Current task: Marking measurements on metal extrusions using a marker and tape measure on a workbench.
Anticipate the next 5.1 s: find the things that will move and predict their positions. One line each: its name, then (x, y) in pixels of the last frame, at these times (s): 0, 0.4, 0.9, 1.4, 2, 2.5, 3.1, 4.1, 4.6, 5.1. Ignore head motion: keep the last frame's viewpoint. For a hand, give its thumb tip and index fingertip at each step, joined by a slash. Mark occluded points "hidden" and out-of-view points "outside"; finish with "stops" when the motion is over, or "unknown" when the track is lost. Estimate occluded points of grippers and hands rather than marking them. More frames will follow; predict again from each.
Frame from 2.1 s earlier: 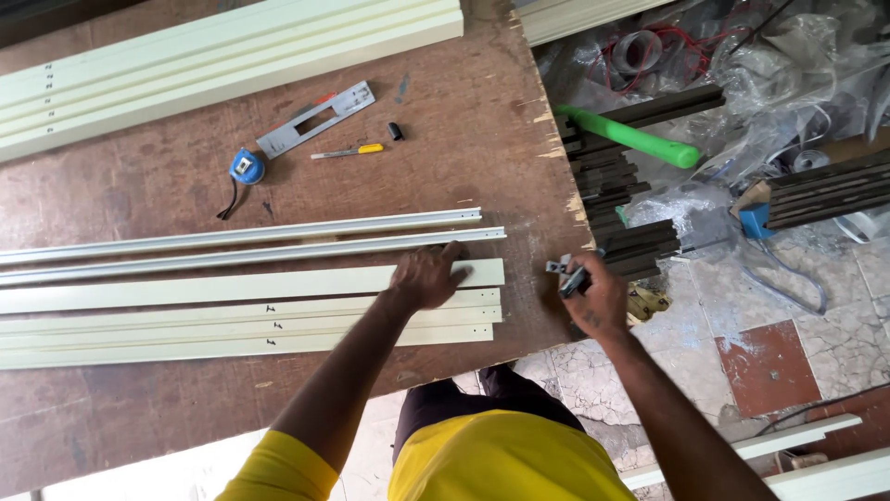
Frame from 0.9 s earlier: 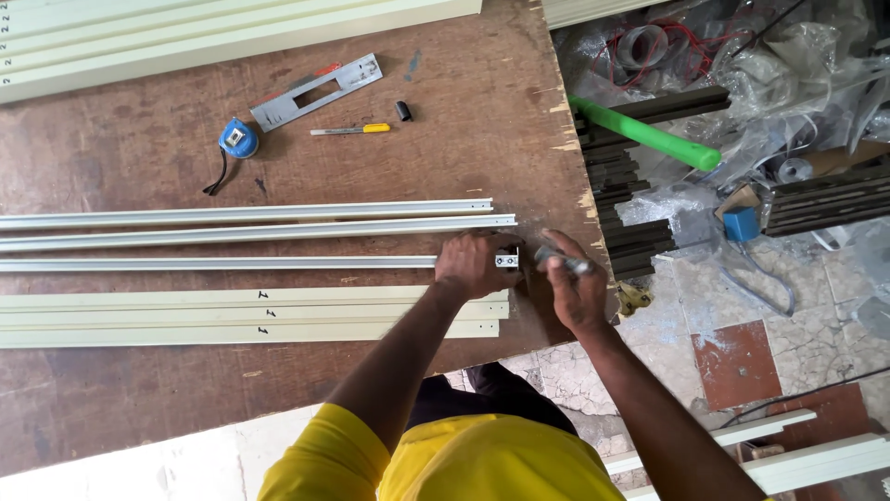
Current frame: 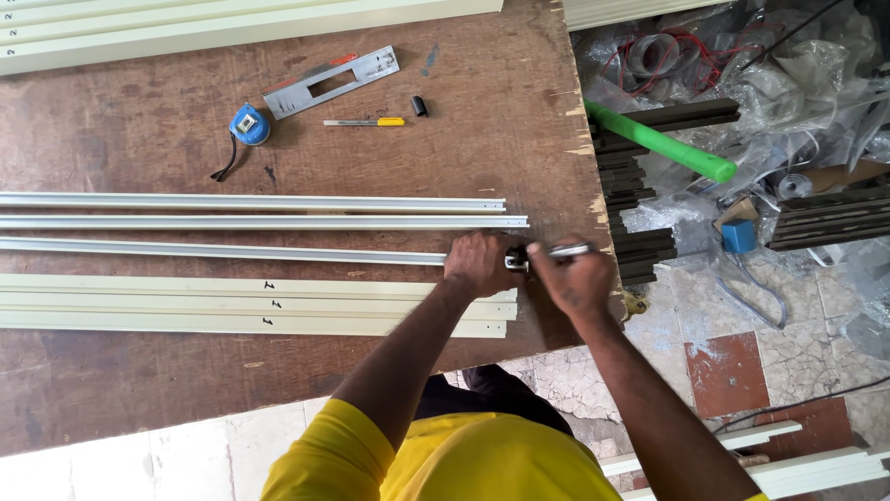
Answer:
black marker pen: (559, 252) (543, 271) (608, 302) (567, 288) (575, 291) (545, 284) (544, 282) (572, 299) (555, 290) (564, 299)
small metal bracket template: (515, 262) (517, 263) (582, 286) (542, 284) (516, 278) (516, 279) (515, 282) (546, 297) (530, 293) (510, 290)
long cream metal extrusion: (253, 287) (253, 287) (255, 275) (266, 265) (268, 273) (257, 270) (256, 271) (270, 256) stops
long cream metal extrusion: (253, 305) (253, 305) (253, 305) (253, 305) (253, 305) (253, 305) (253, 305) (263, 295) (276, 284) (267, 290)
left hand: (525, 281)/(513, 243) (500, 269)/(513, 240) (484, 279)/(474, 267) (485, 293)/(490, 268) (530, 299)/(524, 259) (521, 300)/(524, 262) (513, 296)/(525, 259) (471, 317)/(482, 285) (499, 303)/(503, 276) (523, 315)/(518, 269)
right hand: (530, 256)/(544, 256) (523, 274)/(535, 254) (589, 294)/(598, 284) (552, 294)/(560, 278) (555, 285)/(552, 266) (534, 286)/(536, 274) (526, 285)/(534, 273) (555, 309)/(564, 295) (543, 303)/(548, 287) (542, 296)/(538, 275)

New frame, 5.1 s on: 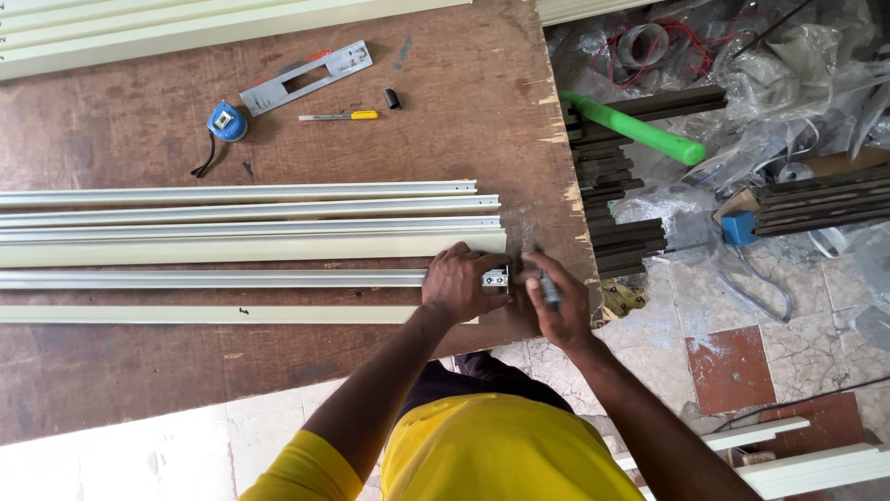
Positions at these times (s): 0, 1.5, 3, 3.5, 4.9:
black marker pen: (547, 285) (565, 290) (566, 306) (548, 301) (520, 298)
small metal bracket template: (495, 278) (543, 282) (541, 299) (523, 300) (495, 293)
long cream metal extrusion: (239, 315) (239, 315) (250, 305) (261, 296) (241, 302)
left hand: (508, 302)/(504, 258) (465, 280)/(479, 243) (481, 323)/(479, 272) (475, 309)/(486, 282) (501, 311)/(504, 273)
right hand: (524, 283)/(521, 262) (553, 288)/(559, 280) (546, 310)/(557, 299) (533, 309)/(541, 298) (508, 304)/(505, 290)

